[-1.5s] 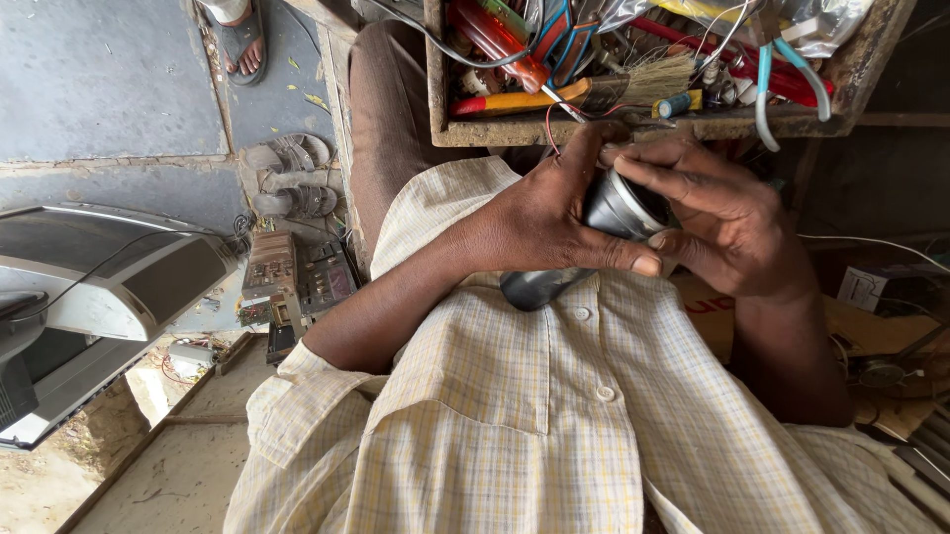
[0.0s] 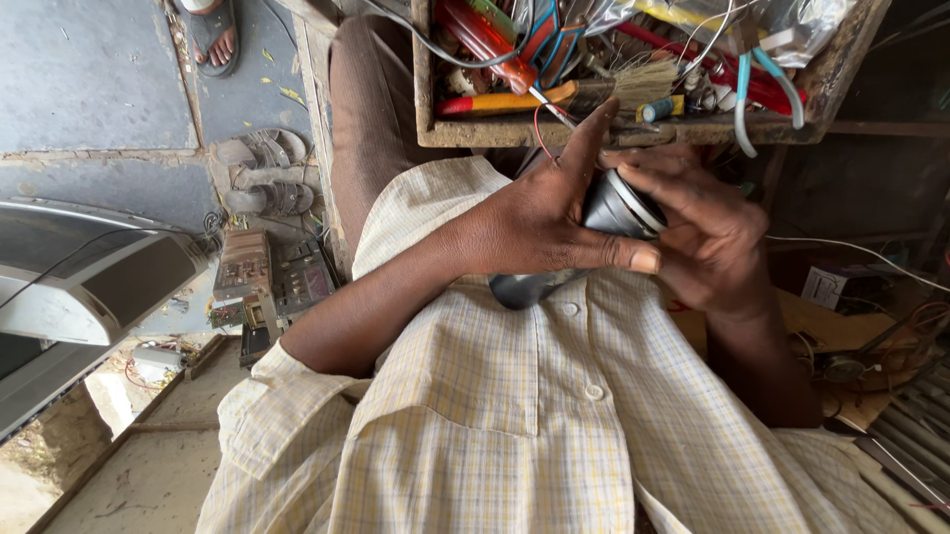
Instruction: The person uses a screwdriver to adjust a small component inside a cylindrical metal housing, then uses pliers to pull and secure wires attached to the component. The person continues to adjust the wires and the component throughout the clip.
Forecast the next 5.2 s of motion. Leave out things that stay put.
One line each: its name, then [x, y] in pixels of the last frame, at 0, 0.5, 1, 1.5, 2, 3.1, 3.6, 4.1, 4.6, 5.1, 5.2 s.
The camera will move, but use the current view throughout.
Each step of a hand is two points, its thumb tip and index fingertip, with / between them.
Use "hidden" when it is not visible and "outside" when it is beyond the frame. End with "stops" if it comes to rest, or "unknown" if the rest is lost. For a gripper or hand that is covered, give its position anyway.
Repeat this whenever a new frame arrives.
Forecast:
dark metal cylinder with silver rim: [579, 237] [572, 239] [551, 239] [534, 231] [524, 221] [517, 222] [517, 219] [512, 217] [512, 223] [545, 215] [547, 216]
left hand: [639, 270]/[609, 93] [629, 257]/[600, 109] [578, 234]/[600, 137] [536, 196]/[582, 156] [560, 232]/[547, 116] [532, 207]/[533, 145] [513, 197]/[521, 159] [515, 197]/[524, 170] [528, 209]/[537, 172] [571, 210]/[538, 92] [579, 219]/[545, 93]
right hand: [621, 250]/[627, 169] [595, 251]/[606, 176] [564, 267]/[590, 181] [563, 240]/[578, 186] [555, 224]/[571, 177] [545, 213]/[562, 183] [538, 219]/[563, 179] [534, 210]/[560, 174] [534, 216]/[563, 191] [589, 236]/[568, 139] [598, 241]/[562, 142]

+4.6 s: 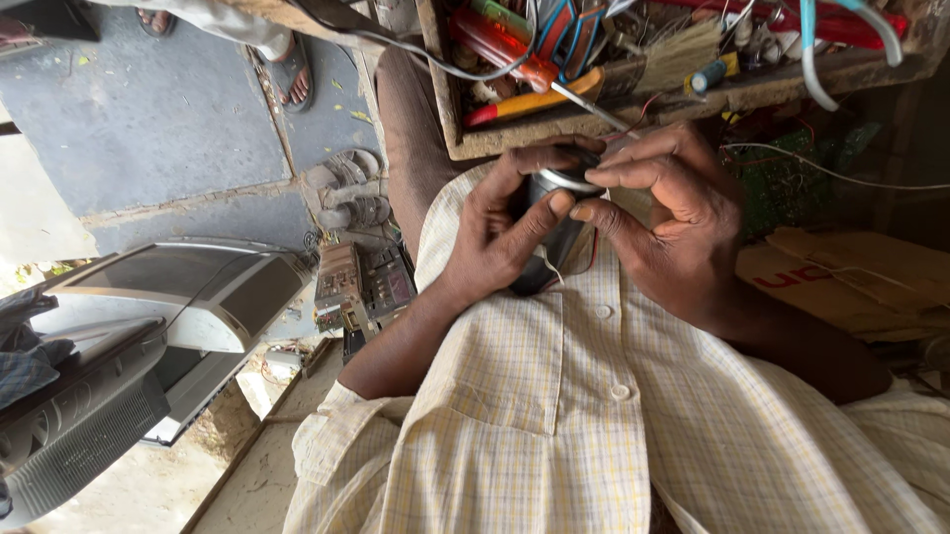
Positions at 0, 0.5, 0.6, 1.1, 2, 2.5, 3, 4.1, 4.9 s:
dark metal cylinder with silver rim: [551, 220] [583, 208] [587, 208] [600, 211] [603, 208] [601, 208] [593, 215] [556, 201] [546, 206]
pliers with light blue handles: [821, 18] [821, 18] [821, 18] [821, 18] [821, 18] [821, 18] [821, 18] [848, 16] [722, 202]
left hand: [565, 204]/[572, 164] [612, 199]/[565, 84] [623, 207]/[573, 83] [641, 230]/[610, 109] [660, 237]/[592, 97] [656, 230]/[597, 104] [645, 233]/[633, 114] [578, 168]/[596, 104] [554, 180]/[573, 127]
right hand: [573, 210]/[598, 181] [632, 224]/[597, 128] [643, 228]/[592, 131] [686, 232]/[628, 147] [680, 114]/[630, 135] [689, 110]/[629, 141] [685, 143]/[632, 147] [857, 63]/[886, 12] [739, 234]/[700, 211]

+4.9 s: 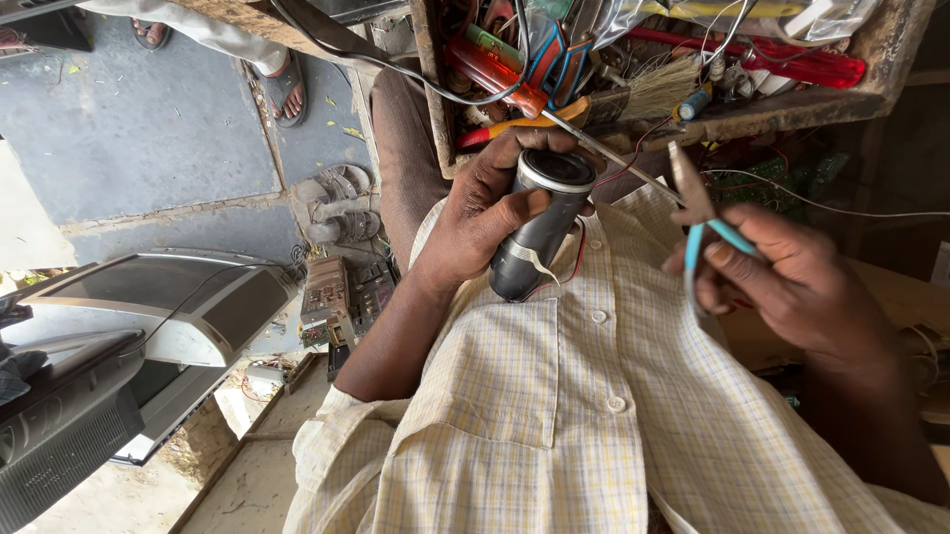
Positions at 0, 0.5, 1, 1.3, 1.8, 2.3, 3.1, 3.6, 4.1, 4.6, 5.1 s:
dark metal cylinder with silver rim: [537, 224] [539, 223] [537, 225] [548, 224] [583, 227] [578, 223] [584, 231] [601, 214] [600, 234] [596, 241] [592, 238]
pliers with light blue handles: [704, 223] [669, 241] [702, 163] [782, 78] [774, 35] stops
left hand: [545, 200]/[563, 149] [554, 199]/[565, 146] [555, 204]/[572, 137] [584, 231]/[583, 148] [619, 248]/[566, 89] [603, 262]/[594, 186] [631, 268]/[599, 164] [619, 225]/[613, 135] [646, 262]/[642, 184] [639, 258]/[648, 193] [626, 230]/[634, 163]
right hand: [720, 253]/[683, 230] [688, 275]/[657, 249] [682, 195]/[666, 158] [765, 114]/[796, 83] [693, 180]/[607, 142] [753, 156]/[640, 151] [772, 151]/[630, 129] [651, 204]/[635, 122] [675, 266]/[629, 178] [684, 265]/[639, 178] [688, 182]/[688, 112]

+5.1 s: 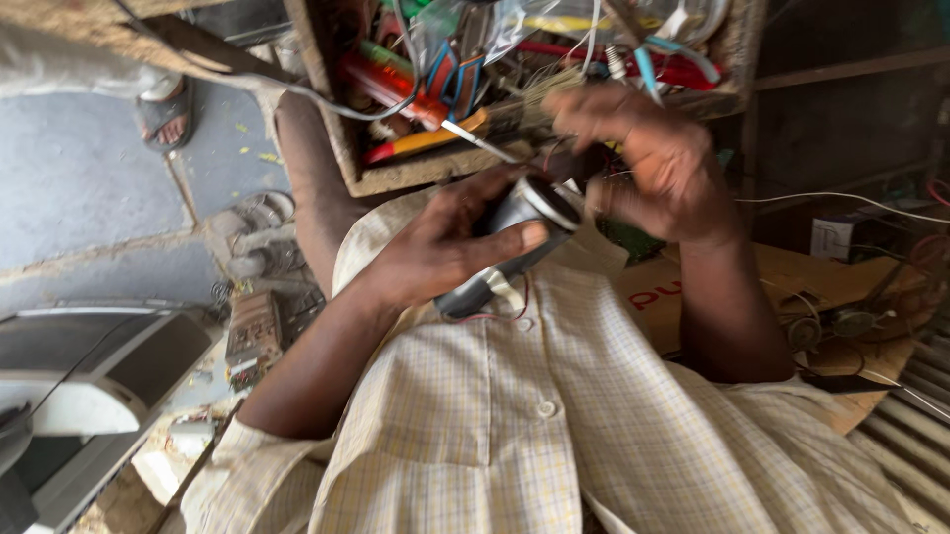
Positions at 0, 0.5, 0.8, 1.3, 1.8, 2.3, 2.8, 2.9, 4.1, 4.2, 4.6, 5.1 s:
dark metal cylinder with silver rim: [506, 248] [490, 231] [480, 226] [474, 220] [480, 220] stops
pliers with light blue handles: [643, 53] [653, 43] [718, 94] [677, 187] [577, 245] [580, 238] [573, 244] [571, 244] [567, 239] stops
left hand: [535, 238]/[538, 173] [512, 197]/[522, 147] [493, 193]/[501, 144] [480, 191]/[479, 140] [488, 194]/[479, 140] [491, 195]/[483, 145] [494, 192]/[484, 146] [493, 190]/[485, 143] [495, 190]/[481, 150] [495, 189]/[481, 150] stops
right hand: [586, 187]/[578, 123] [666, 78]/[682, 25] [697, 118]/[723, 58] [678, 222]/[641, 204] [588, 282]/[574, 288] [591, 274]/[580, 278] [567, 268]/[554, 263] [565, 267]/[548, 255] [562, 260]/[553, 221] [562, 262]/[550, 230] [563, 261]/[557, 225] [555, 255]/[541, 234]

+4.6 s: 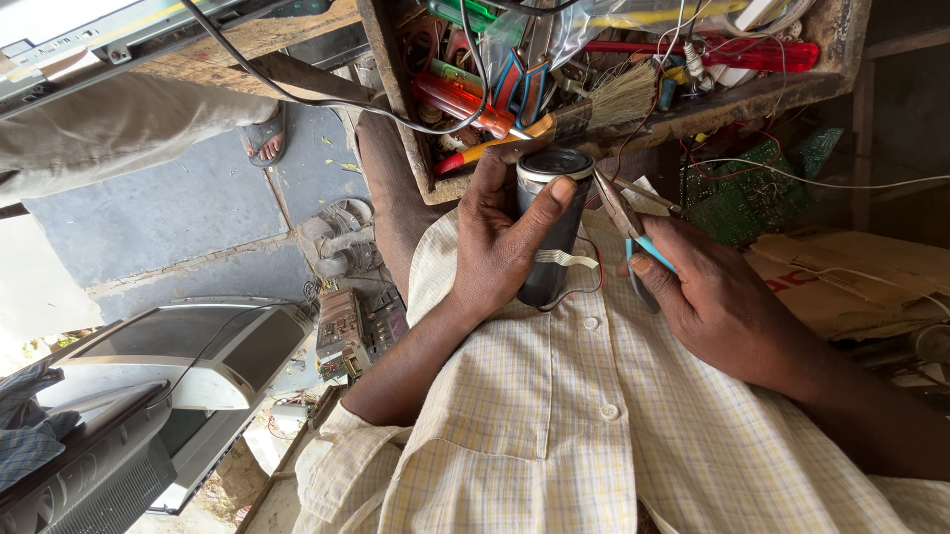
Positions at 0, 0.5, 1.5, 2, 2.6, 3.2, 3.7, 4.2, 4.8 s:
right hand: [633, 264]/[626, 227] [625, 258]/[610, 236] [632, 260]/[621, 225] [628, 257]/[613, 229] [625, 258]/[616, 246] [634, 254]/[623, 213] [628, 251]/[621, 223] [633, 256]/[633, 262] [630, 254]/[628, 218]

